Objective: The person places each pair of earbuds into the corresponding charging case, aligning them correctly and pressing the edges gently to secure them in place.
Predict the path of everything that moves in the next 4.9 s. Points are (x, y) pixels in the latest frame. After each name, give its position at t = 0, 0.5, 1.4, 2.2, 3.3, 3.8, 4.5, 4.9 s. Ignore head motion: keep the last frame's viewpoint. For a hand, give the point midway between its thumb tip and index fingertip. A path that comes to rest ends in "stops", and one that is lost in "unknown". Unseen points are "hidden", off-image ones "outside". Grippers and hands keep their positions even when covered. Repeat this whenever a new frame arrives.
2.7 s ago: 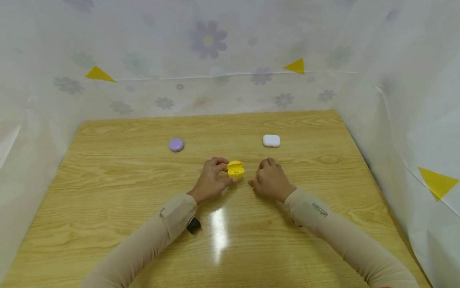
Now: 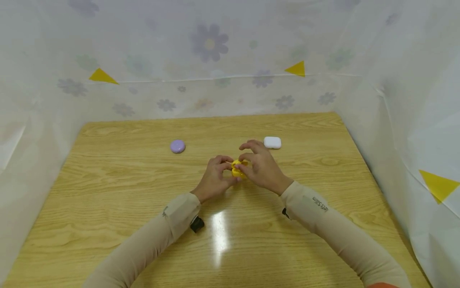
right hand: (240, 166) (240, 168) (238, 170) (249, 162) (270, 164) (275, 171) (285, 183) (285, 188)

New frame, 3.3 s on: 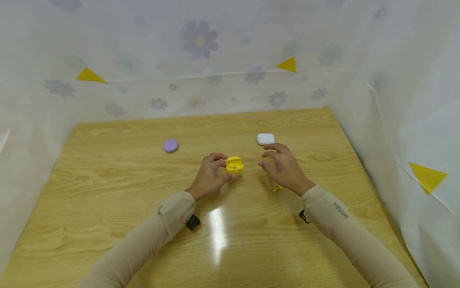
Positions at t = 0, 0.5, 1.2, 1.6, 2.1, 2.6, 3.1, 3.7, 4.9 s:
yellow earbud: (277, 188) (277, 188) (277, 188) (278, 188) (277, 188) (277, 188) (277, 184) (269, 167) (249, 158)
right hand: (263, 161) (268, 168) (278, 179) (279, 184) (279, 187) (279, 188) (279, 183) (271, 166) (249, 158)

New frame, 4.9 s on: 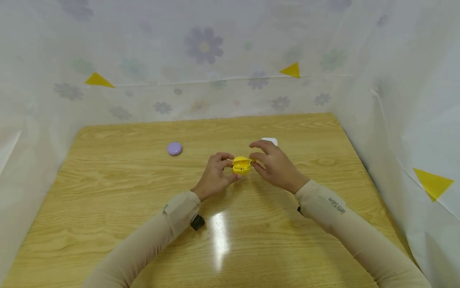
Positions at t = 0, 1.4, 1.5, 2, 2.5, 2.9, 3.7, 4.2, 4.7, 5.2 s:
yellow charging case: (242, 166) (240, 166) (240, 166) (240, 166) (240, 164) (239, 162) (238, 162) (238, 162) (235, 161) (236, 153)
yellow earbud: (252, 162) (243, 167) (243, 167) hidden hidden hidden hidden hidden hidden hidden
left hand: (242, 174) (241, 174) (242, 174) (241, 174) (240, 172) (239, 170) (240, 168) (239, 167) (237, 166) (220, 160)
right hand: (253, 162) (246, 168) (246, 168) (246, 169) (248, 162) (246, 162) (245, 162) (243, 164) (239, 163) (238, 154)

